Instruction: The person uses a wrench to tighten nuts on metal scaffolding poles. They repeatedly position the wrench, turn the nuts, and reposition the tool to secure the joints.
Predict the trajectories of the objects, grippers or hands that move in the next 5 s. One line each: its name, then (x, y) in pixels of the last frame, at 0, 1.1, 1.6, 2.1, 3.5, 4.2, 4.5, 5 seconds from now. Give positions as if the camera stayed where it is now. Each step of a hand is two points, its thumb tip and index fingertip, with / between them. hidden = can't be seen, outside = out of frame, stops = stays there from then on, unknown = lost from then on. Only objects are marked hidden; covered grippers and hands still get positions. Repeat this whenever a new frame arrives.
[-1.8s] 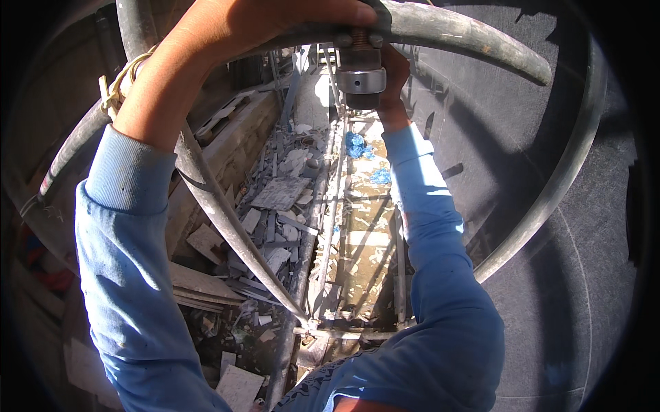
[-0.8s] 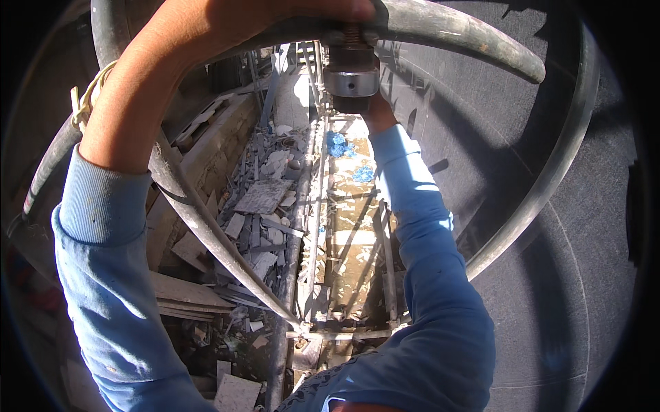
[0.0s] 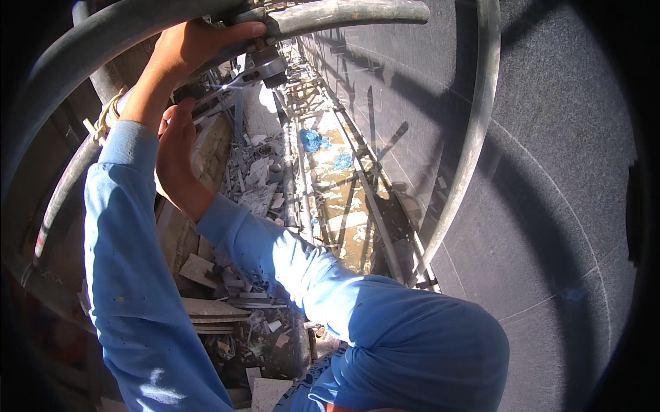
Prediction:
silver ratchet wrench: (227, 89) (228, 98) (238, 86) (238, 105) (279, 78) (304, 64) (291, 84) (259, 78)
left hand: (258, 29)/outside (260, 32)/outside (250, 37)/(232, 8) (237, 44)/(210, 15) (273, 26)/outside (262, 30)/outside (269, 37)/outside (263, 40)/(248, 6)
right hand: (190, 98)/(170, 125) (182, 111)/(169, 134) (199, 82)/(195, 88) (272, 92)/(225, 93) (352, 59)/(344, 46) (306, 47)/(310, 40) (255, 63)/(248, 64) (238, 88)/(232, 77)

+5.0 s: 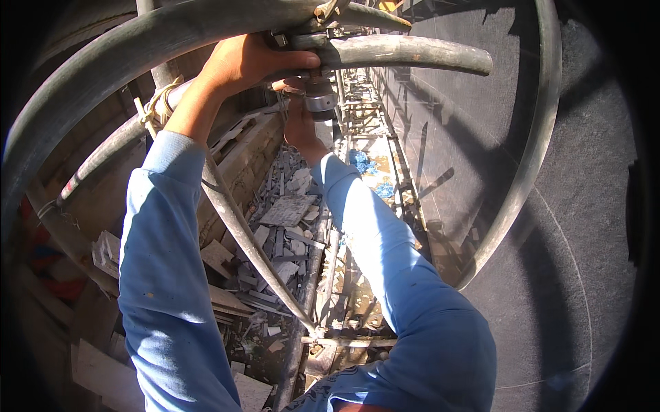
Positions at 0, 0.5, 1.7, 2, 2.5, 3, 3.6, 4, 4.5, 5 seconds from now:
silver ratchet wrench: (306, 97) (332, 98) (375, 85) (381, 81) (375, 86) (389, 87) (373, 90) (373, 92) (390, 93) (377, 92)
right hand: (283, 103)/(279, 90) (344, 94)/(333, 84) (380, 92)/(388, 81) (339, 73)/(341, 65) (384, 77)/(398, 75) (409, 91)/(428, 91) (352, 69)/(356, 62) (398, 83)/(408, 85) (430, 109)/(436, 105) (397, 80)/(394, 71)

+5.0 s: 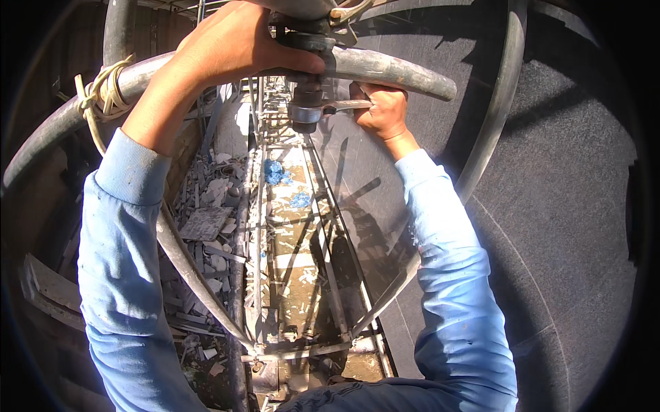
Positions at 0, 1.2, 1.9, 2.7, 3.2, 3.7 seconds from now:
silver ratchet wrench: (338, 106) outside outside outside outside outside
left hand: (312, 67)/(302, 19) (229, 13)/(230, 11) (297, 10)/(299, 5) outside outside outside
right hand: (360, 97)/(359, 88) outside outside outside outside outside

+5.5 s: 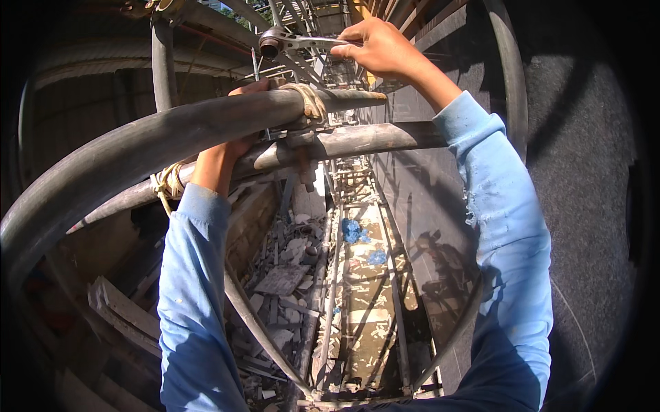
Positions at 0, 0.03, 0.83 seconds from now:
left hand: (257, 83)/(273, 88) (257, 84)/(273, 88) (249, 73)/(272, 75)
right hand: (332, 51)/(335, 43) (329, 51)/(332, 45) (346, 35)/(322, 34)

